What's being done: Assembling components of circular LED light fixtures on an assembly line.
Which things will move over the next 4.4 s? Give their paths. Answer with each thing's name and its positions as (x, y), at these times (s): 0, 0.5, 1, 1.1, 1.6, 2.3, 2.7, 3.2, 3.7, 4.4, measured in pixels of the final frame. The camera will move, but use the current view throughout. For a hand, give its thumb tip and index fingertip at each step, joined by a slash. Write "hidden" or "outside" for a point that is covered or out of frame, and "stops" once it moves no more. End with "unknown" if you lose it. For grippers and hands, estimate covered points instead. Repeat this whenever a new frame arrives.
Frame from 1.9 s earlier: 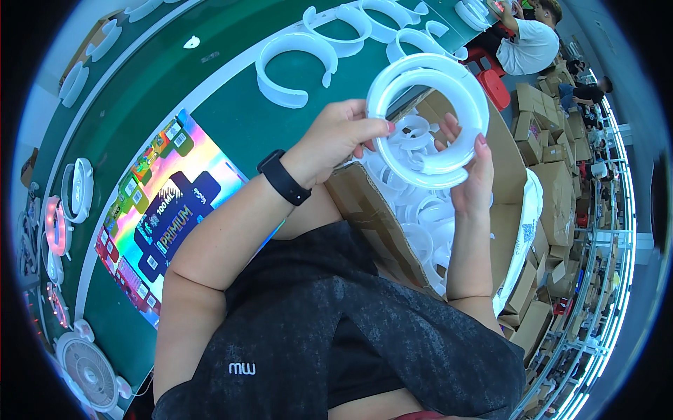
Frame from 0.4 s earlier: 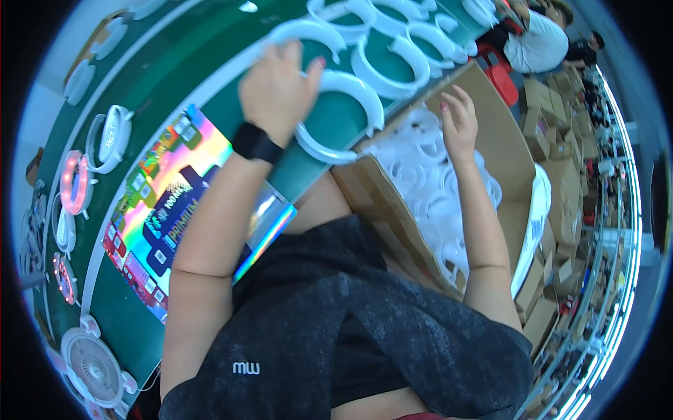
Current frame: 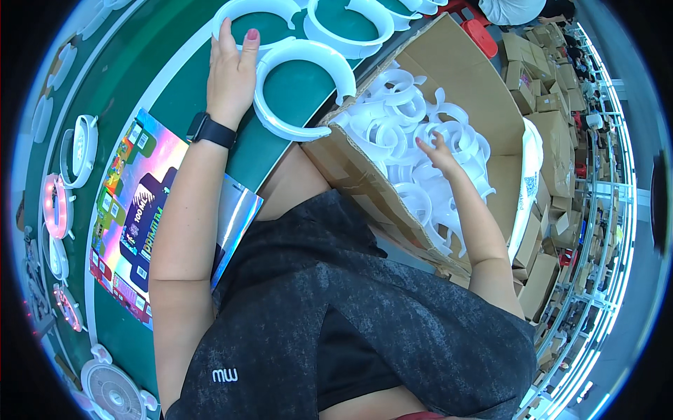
white C-shaped diffuser cover: (256, 23) (267, 37) stops
white C-shaped diffuser cover: hidden (405, 96) (433, 91) (431, 85) (302, 39) outside (311, 2) stops
white C-shaped diffuser cover: hidden hidden (399, 49) (390, 40) (431, 29) outside outside stops
glowing pink lamp with diffuser: (56, 207) (56, 207) (56, 207) (56, 207) (56, 207) (56, 207) (56, 207) (69, 125) (44, 206) (40, 233)
white G-shaped lamp housing: (79, 151) (79, 151) (79, 151) (79, 151) (79, 151) (79, 151) (79, 151) (114, 59) (97, 80) (35, 235)
G-shaped lamp body with red LEDs: (68, 307) (68, 307) (68, 307) (68, 307) (68, 307) (68, 307) (68, 307) (68, 307) (68, 307) (53, 262)
white G-shaped lamp housing: (57, 255) (57, 255) (57, 255) (57, 255) (57, 255) (57, 255) (57, 255) (57, 255) (57, 255) (49, 189)
left hand: (259, 34)/(227, 19) (361, 68)/outside (411, 150)/(365, 62) (416, 151)/(387, 84) outside/(315, 50) outside (203, 19)/(182, 2) (118, 103)/(110, 97) (121, 123)/(94, 107) (81, 244)/(72, 247)
right hand: (413, 147)/(433, 131) (444, 79)/(447, 57) (486, 54)/(483, 36) (492, 54)/(491, 31) (466, 1)/outside outside outside (173, 54)/(158, 41) (161, 41)/(150, 23) (95, 142)/(81, 129)

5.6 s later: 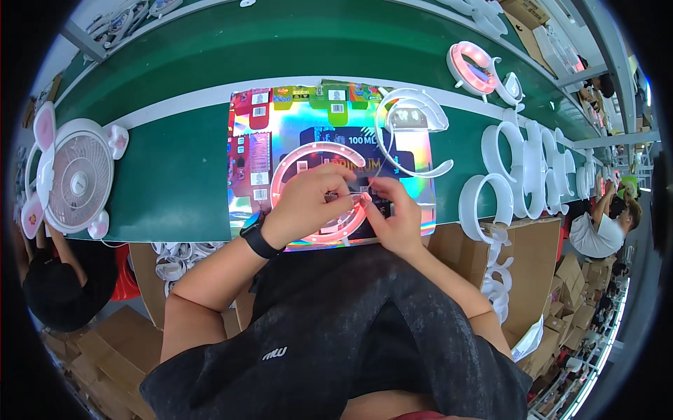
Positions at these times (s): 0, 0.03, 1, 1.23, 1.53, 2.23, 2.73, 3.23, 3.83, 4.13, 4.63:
G-shaped lamp body with red LEDs: (320, 193) (320, 193) (326, 191) (327, 192) (327, 193) (326, 193) (326, 193) (326, 194) (348, 188) stops
left hand: (351, 201)/(343, 201) (351, 200)/(342, 201) (353, 196)/(363, 188) (350, 201)/(359, 195) (359, 200)/(356, 198) (355, 195)/(358, 186) (354, 192)/(362, 188) (359, 195)/(360, 186) (384, 176)/(382, 169) (378, 175)/(379, 167) (362, 177)/(365, 169)
right hand: (365, 200)/(372, 182) (364, 201)/(373, 184) (373, 202)/(372, 192) (373, 206)/(370, 196) (370, 205)/(370, 194) (369, 202)/(370, 196) (373, 207)/(371, 198) (370, 213)/(368, 194) (426, 206)/(420, 209) (396, 237)/(393, 221) (492, 324)/outside

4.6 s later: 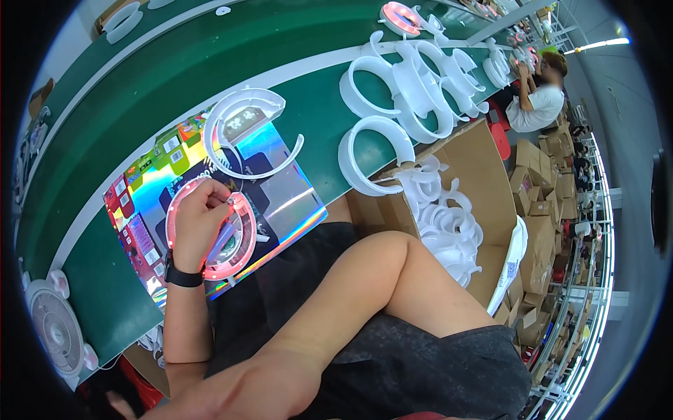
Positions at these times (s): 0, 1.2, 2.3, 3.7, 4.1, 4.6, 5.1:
white C-shaped diffuser cover: (375, 155) (375, 155) (309, 201) (220, 219) (244, 235) (244, 241) (239, 243)
G-shaped lamp body with red LEDs: (212, 228) hidden (198, 246) (221, 230) (243, 239) stops

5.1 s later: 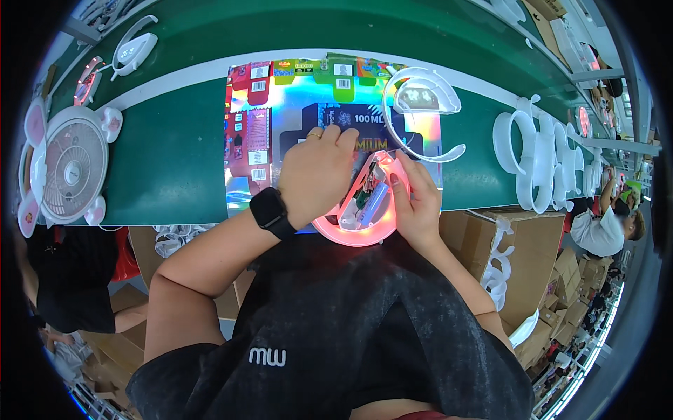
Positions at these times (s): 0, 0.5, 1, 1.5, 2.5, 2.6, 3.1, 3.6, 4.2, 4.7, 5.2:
white C-shaped diffuser cover: (355, 195) (359, 202) (554, 84) stops
G-shaped lamp body with red LEDs: (357, 196) (359, 201) (555, 84) stops
G-shaped lamp body with red LEDs: (88, 82) (88, 82) (88, 82) (88, 82) (88, 82) (88, 82) (88, 82) (88, 82) (88, 82) (201, 21) (221, 16)
white G-shaped lamp housing: (135, 47) (135, 47) (135, 47) (135, 47) (135, 47) (135, 47) (135, 47) (135, 47) (135, 47) (135, 47) (357, 2)
left hand: (348, 163)/(348, 136) (354, 181)/(358, 133) (317, 152)/(315, 135) outside unknown
right hand: (398, 181)/(400, 154) (348, 237)/(357, 183) (407, 110)/(424, 84) (388, 120)/(395, 105) (394, 120)/(399, 107) unknown

